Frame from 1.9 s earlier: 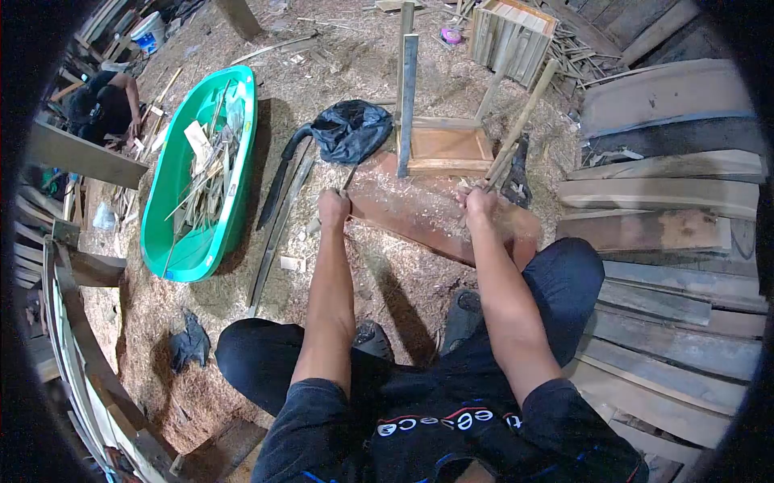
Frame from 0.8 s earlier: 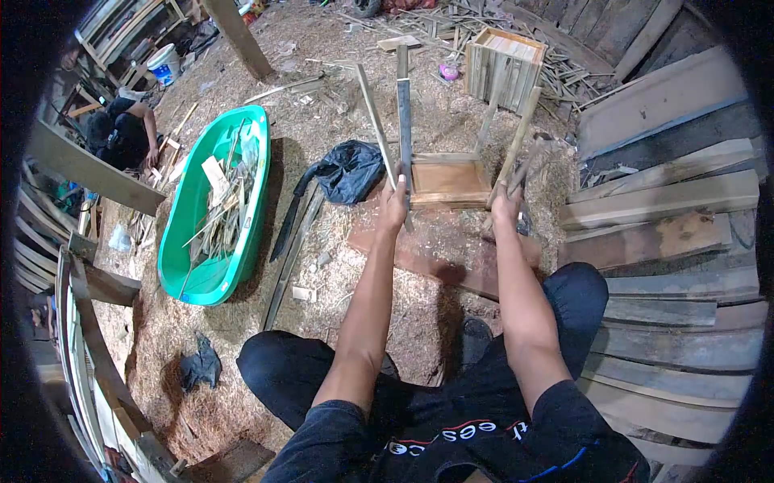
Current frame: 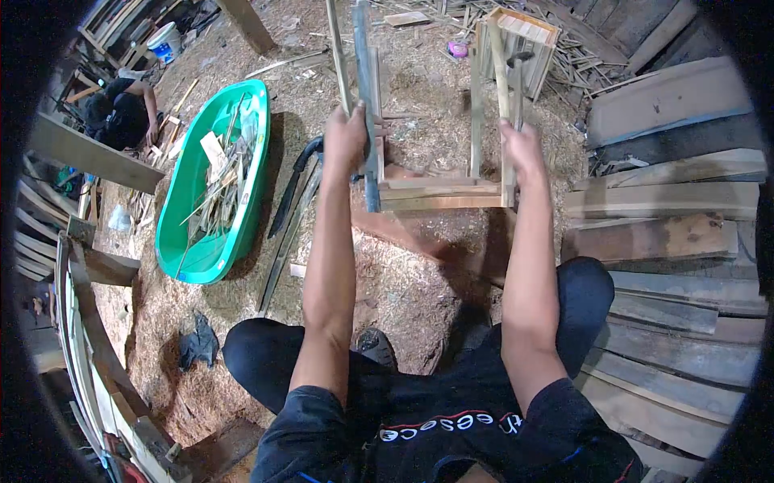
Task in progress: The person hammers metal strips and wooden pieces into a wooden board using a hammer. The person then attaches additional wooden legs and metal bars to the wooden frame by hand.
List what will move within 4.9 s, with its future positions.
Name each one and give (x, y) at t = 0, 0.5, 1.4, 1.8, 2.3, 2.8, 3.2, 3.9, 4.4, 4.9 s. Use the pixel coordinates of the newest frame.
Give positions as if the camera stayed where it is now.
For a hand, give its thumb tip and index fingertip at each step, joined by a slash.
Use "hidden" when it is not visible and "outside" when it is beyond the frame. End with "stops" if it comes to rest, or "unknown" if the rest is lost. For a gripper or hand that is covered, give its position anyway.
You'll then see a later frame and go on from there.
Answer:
wooden frame with legs: (438, 193) (412, 216) (400, 215) (400, 215) (403, 218) (402, 235) (400, 235) (402, 231) (403, 238) (403, 238)
flat gray slat: (339, 58) (322, 106) (346, 110) (361, 137) (380, 147) (351, 154) stops
hammer with wooden handle: (518, 106) (487, 126) (390, 96) (378, 117) (395, 131) (367, 136) (361, 136) (367, 135) (368, 132) (366, 138)
left hand: (361, 103)/(370, 109) (335, 149)/(342, 153) (350, 151)/(358, 144) (337, 165)/(337, 163) (345, 200)/(356, 203) (343, 222)/(355, 220) (343, 221)/(353, 218) (352, 215)/(354, 211) (356, 229)/(357, 225) (358, 231)/(358, 224)
right hand: (501, 123)/(498, 129) (468, 137)/(472, 141) (368, 110)/(377, 120) (361, 133)/(365, 138) (378, 142)/(378, 146) (350, 148)/(350, 153) (347, 152)/(349, 156) (354, 153)/(356, 154) (354, 150)/(356, 150) (352, 154)/(354, 156)

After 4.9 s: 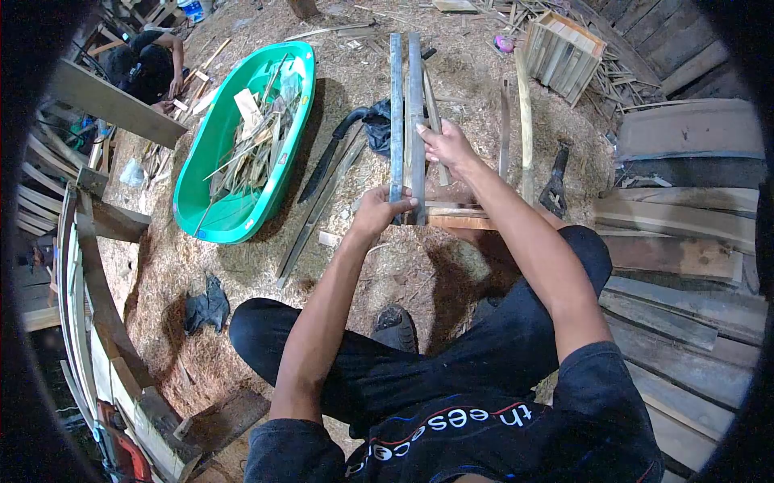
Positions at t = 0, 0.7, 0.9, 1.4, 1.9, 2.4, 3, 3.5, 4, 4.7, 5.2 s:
hammer with wooden handle: (433, 114) (435, 113) (437, 113) (438, 112) (437, 112) (433, 115) (438, 112) (437, 112) (437, 116) (454, 120) (442, 120)
right hand: (417, 127)/(418, 129) (419, 126)/(420, 127) (421, 125)/(423, 127) (421, 122)/(422, 125) (420, 122)/(419, 125) (417, 125)/(417, 128) (420, 122)/(422, 126) (420, 122)/(421, 126) (424, 124)/(424, 131) (429, 125)/(438, 133) (416, 143)/(428, 134)

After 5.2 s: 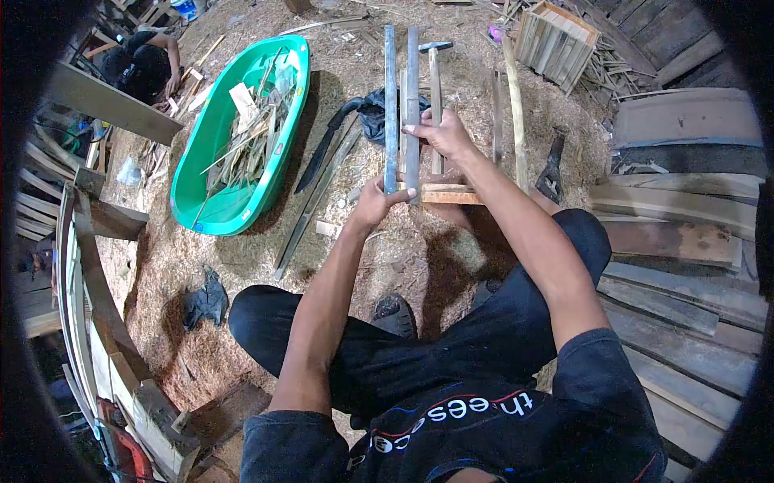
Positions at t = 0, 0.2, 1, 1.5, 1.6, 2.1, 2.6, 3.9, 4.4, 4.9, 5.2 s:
flat gray slat: (412, 114) (410, 114) (411, 108) (432, 86) (427, 85) (450, 79) (456, 85) (374, 89) (465, 82) (460, 84) (418, 79)
hammer with wooden handle: (435, 105) (432, 106) (430, 101) (453, 84) (450, 85) (462, 84) (468, 81) (483, 64) (464, 47) (489, 59) (468, 82)
left hand: (415, 193)/(409, 184) (414, 192)/(409, 183) (417, 198)/(409, 179) (415, 196)/(411, 180) (414, 192)/(411, 179) (414, 176)/(408, 161) (403, 139)/(384, 121) (329, 45)/(325, 57) (375, 82)/(377, 109) (437, 151)/(438, 143) (418, 131)/(417, 125)
right hand: (411, 128)/(422, 120) (408, 127)/(414, 116) (411, 118)/(407, 107) (431, 95)/(427, 88) (429, 96)/(426, 91) (459, 71)/(443, 78) (471, 82)/(440, 89) (467, 96)/(463, 88) (447, 90)/(443, 85) (464, 60)/(470, 71) (445, 87)/(443, 89)

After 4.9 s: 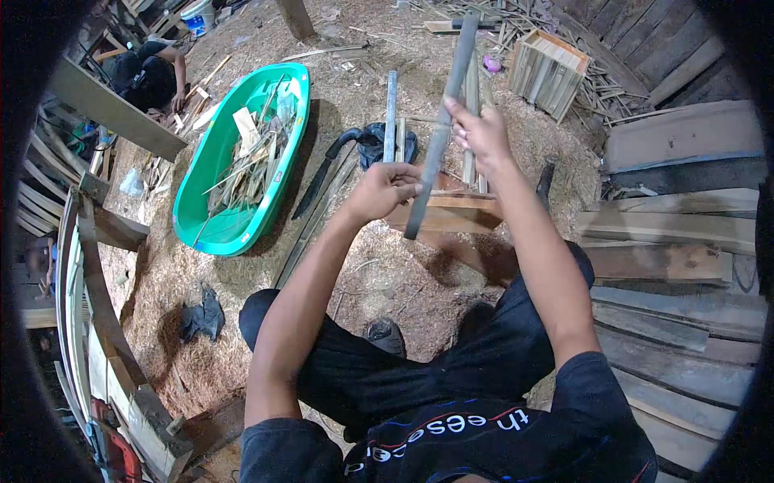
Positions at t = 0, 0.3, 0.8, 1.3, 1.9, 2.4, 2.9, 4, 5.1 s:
wooden frame with legs: (445, 213) (445, 213) (445, 213) (437, 214) (440, 223) (439, 231) (439, 224) (439, 219) (441, 211)
flat gray slat: (444, 124) (407, 118) (415, 121) (418, 136) (404, 141) (403, 150) (403, 141) (409, 144) (407, 137)
hammer with wooden handle: (472, 99) (453, 121) (435, 127) (433, 143) (422, 148) (440, 151) (424, 148) (428, 149) (427, 139)
left hand: (422, 187)/(424, 180) (406, 168)/(406, 161) (403, 162)/(401, 157) (391, 192)/(393, 181) (402, 228)/(394, 204) (402, 237)/(393, 212) (401, 226)/(395, 199) (394, 203)/(397, 191) (408, 202)/(400, 189)
right hand: (448, 101)/(454, 111) (431, 126)/(430, 128) (418, 139)/(419, 141) (414, 147)/(416, 152) (405, 155)/(407, 161) (424, 154)/(424, 160) (403, 166)/(409, 155) (407, 163)/(411, 153) (407, 151)/(413, 146)

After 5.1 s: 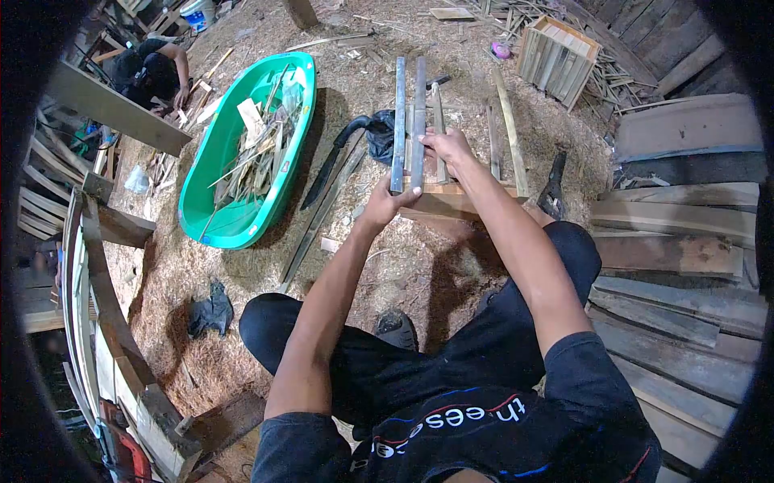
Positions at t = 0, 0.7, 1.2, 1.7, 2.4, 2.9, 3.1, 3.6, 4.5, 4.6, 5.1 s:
right hand: (419, 137)/(424, 133) (417, 138)/(422, 133) (439, 133)/(440, 134) (437, 132)/(438, 137) (421, 144)/(431, 135) (422, 143)/(432, 135) (421, 142)/(431, 136) (417, 145)/(432, 139) (414, 148)/(419, 145) stops

